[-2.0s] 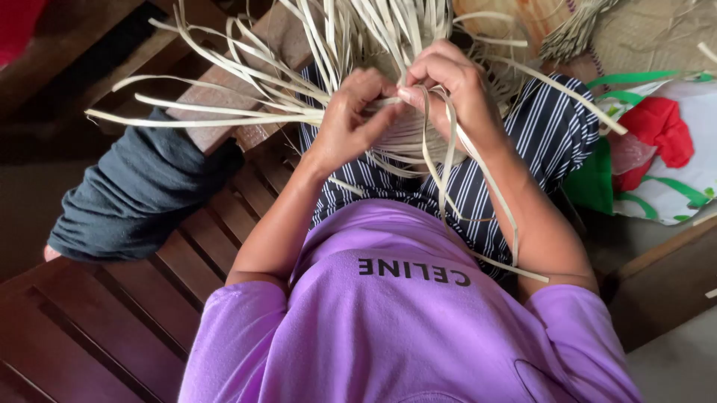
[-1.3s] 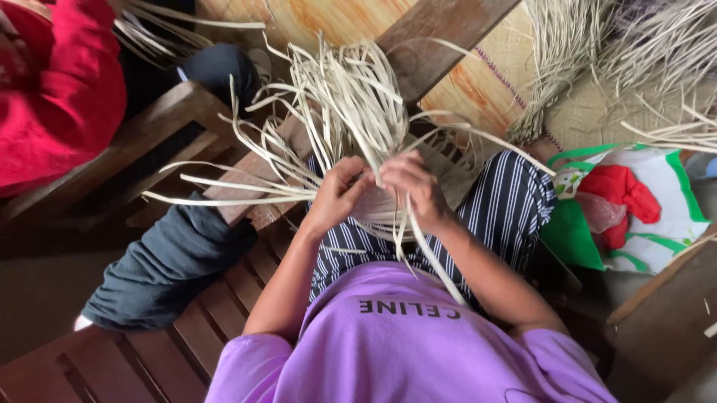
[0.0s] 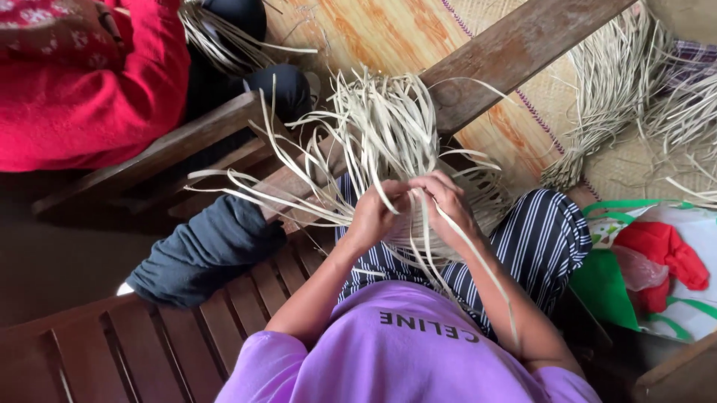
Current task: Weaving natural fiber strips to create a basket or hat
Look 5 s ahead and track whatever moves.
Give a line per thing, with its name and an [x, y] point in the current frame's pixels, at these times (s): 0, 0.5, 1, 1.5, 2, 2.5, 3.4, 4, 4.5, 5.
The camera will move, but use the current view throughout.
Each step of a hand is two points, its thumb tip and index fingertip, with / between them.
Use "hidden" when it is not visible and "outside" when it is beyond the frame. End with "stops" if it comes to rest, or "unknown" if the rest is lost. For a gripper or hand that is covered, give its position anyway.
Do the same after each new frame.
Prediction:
partly woven straw basket with loose strips: [409, 188] [411, 196] [416, 192] [424, 181] [435, 184] [435, 189] [430, 192] [439, 185] [434, 194] [424, 192]
left hand: [410, 199]/[411, 188] [408, 204]/[406, 215] [420, 207]/[419, 212] [419, 200]/[418, 198] [422, 199]/[423, 204] [438, 213]/[429, 213] [428, 200]/[425, 206] [441, 184]/[431, 193] [433, 197]/[432, 197] [434, 182]/[423, 190]
right hand: [419, 190]/[410, 184] [412, 226]/[406, 224] [430, 203]/[423, 203] [422, 191]/[413, 189] [428, 208]/[428, 210] [420, 199]/[421, 200] [421, 224]/[420, 225] [413, 241]/[425, 206] [651, 136]/[650, 105] [563, 184]/[587, 156]

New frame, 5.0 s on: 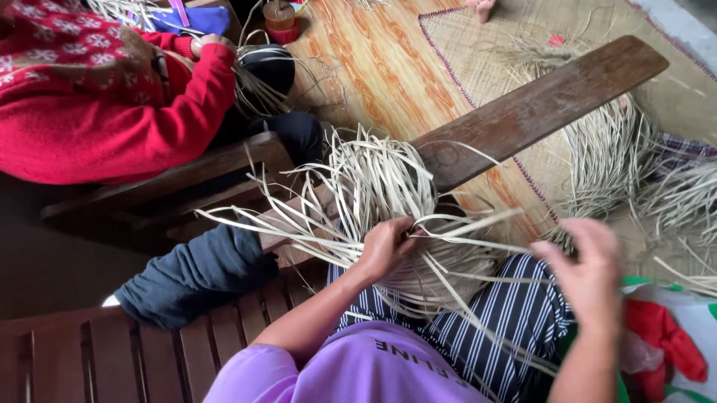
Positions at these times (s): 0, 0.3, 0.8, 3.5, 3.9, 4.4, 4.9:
partly woven straw basket with loose strips: [409, 241] [436, 216] [437, 209] [442, 199] [447, 206] [437, 233] [401, 232]
left hand: [421, 234]/[410, 240] [484, 221]/[479, 212] [433, 238]/[428, 242] outside [485, 293]/[493, 291] [420, 244]/[411, 246] [401, 253]/[398, 249]
right hand: [537, 249]/[559, 226] [452, 275]/[489, 224] [450, 300]/[461, 255] [493, 226]/[496, 207] [472, 215]/[471, 216] [338, 292]/[345, 301] [427, 236]/[424, 231]

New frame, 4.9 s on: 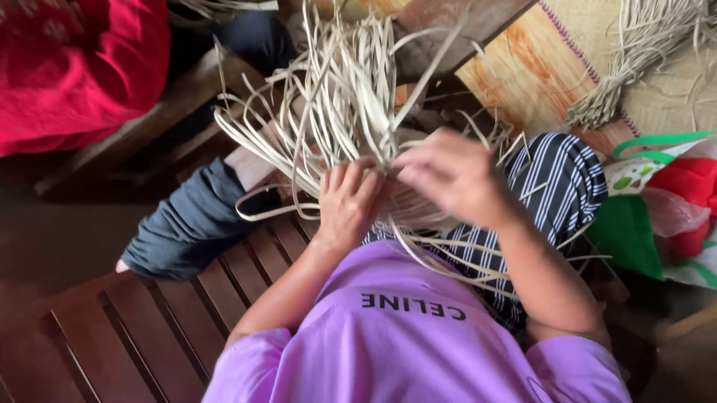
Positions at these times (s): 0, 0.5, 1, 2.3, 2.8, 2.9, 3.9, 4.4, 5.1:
partly woven straw basket with loose strips: [381, 157] [383, 159] [391, 160] [393, 167] [386, 162] [386, 165] [421, 151] outside [412, 111]
left hand: [384, 181]/[380, 178] [385, 184]/[376, 181] [382, 186]/[386, 181] [152, 236]/[140, 231] [366, 192]/[356, 193] [364, 198]/[352, 199] [438, 135]/[425, 127] outside [414, 153]/[395, 160]
right hand: [399, 168]/[394, 163] [399, 178]/[391, 179] [401, 185]/[392, 179] [374, 199]/[373, 197] [372, 196]/[374, 194] [372, 196]/[373, 194] [485, 151]/[490, 132] [618, 139]/outside [547, 203]/[572, 167]

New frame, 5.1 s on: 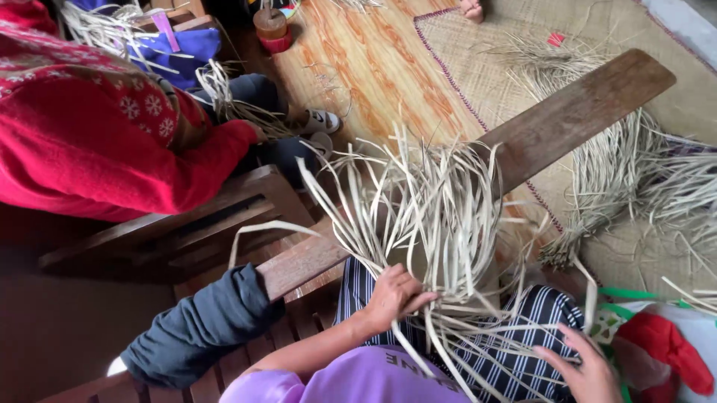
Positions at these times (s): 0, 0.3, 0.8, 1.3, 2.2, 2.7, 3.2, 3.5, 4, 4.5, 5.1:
partly woven straw basket with loose strips: [437, 263] [459, 251] [461, 238] [488, 254] [491, 262] [462, 269] [468, 274] [469, 272] [461, 275] [464, 276] [462, 270]
left hand: [437, 299]/[417, 298] [488, 244]/[455, 251] [462, 219]/[434, 230] [491, 225]/[466, 240] [472, 238]/[449, 253] [434, 291]/[409, 292] [442, 278]/[422, 284] [463, 281]/[440, 284] [312, 222]/[309, 215] [432, 283]/[427, 278] [432, 284]/[430, 280]
right hand: [541, 354]/[559, 324] [567, 362]/[593, 338] [406, 303]/[427, 277] outside outside [507, 350]/[528, 353] [480, 280]/[503, 260] [486, 285]/[509, 267] [495, 282]/[507, 267] [497, 301]/[517, 280] [444, 280]/[442, 277]

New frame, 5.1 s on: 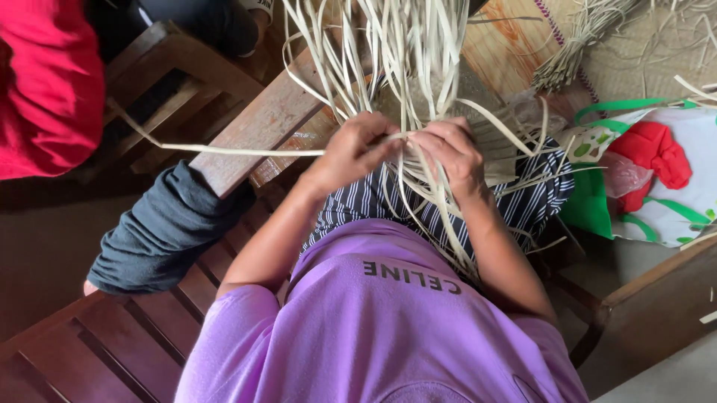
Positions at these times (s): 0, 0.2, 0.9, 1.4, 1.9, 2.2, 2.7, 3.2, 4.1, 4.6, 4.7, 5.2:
partly woven straw basket with loose strips: [437, 123] [436, 117] [423, 118] [416, 125] [418, 138] [415, 133] [408, 133] [413, 133] [410, 130] [412, 130] [413, 130] [407, 129]
left hand: [400, 149]/[397, 144] [380, 136]/[379, 135] [383, 140]/[384, 143] [380, 152]/[383, 155] [378, 158]/[383, 162] [380, 168]/[381, 161] [380, 165]/[378, 159] [378, 164]/[377, 153] [380, 162]/[378, 153] stops
right hand: [417, 140]/[414, 136] [411, 134]/[408, 133] [420, 136]/[401, 142] [421, 146]/[397, 144] [376, 179]/[373, 172] [394, 169]/[385, 161] [394, 156]/[388, 148] [402, 168]/[387, 159] [402, 153]/[396, 153] [394, 171]/[392, 168] [395, 170]/[390, 167] [399, 150]/[387, 142]

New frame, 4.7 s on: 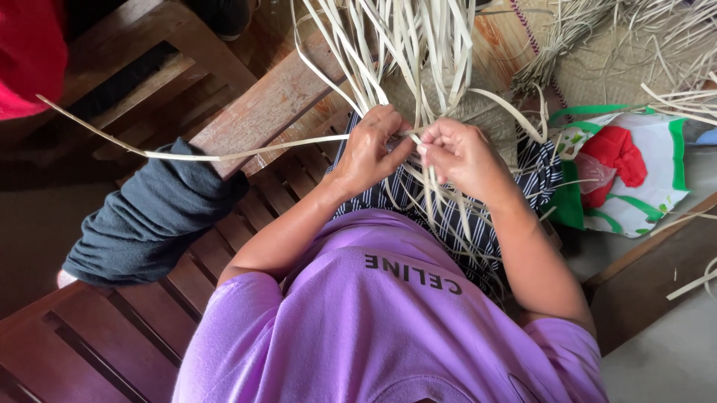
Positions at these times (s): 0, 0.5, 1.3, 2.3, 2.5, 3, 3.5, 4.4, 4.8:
left hand: [412, 142]/[406, 135] [412, 143]/[411, 136] [417, 142]/[410, 134] [411, 136]/[408, 141] [405, 134]/[399, 139] [414, 145]/[408, 131] [416, 141]/[411, 132] [409, 134]/[407, 139] [408, 106]/[391, 117]
right hand: [421, 152]/[417, 148] [430, 131]/[419, 122] [418, 144]/[419, 142] [435, 129]/[434, 120] [474, 113]/[471, 112] [434, 124]/[425, 123] [423, 144]/[426, 138] [436, 130]/[433, 124] [498, 108]/[495, 105]

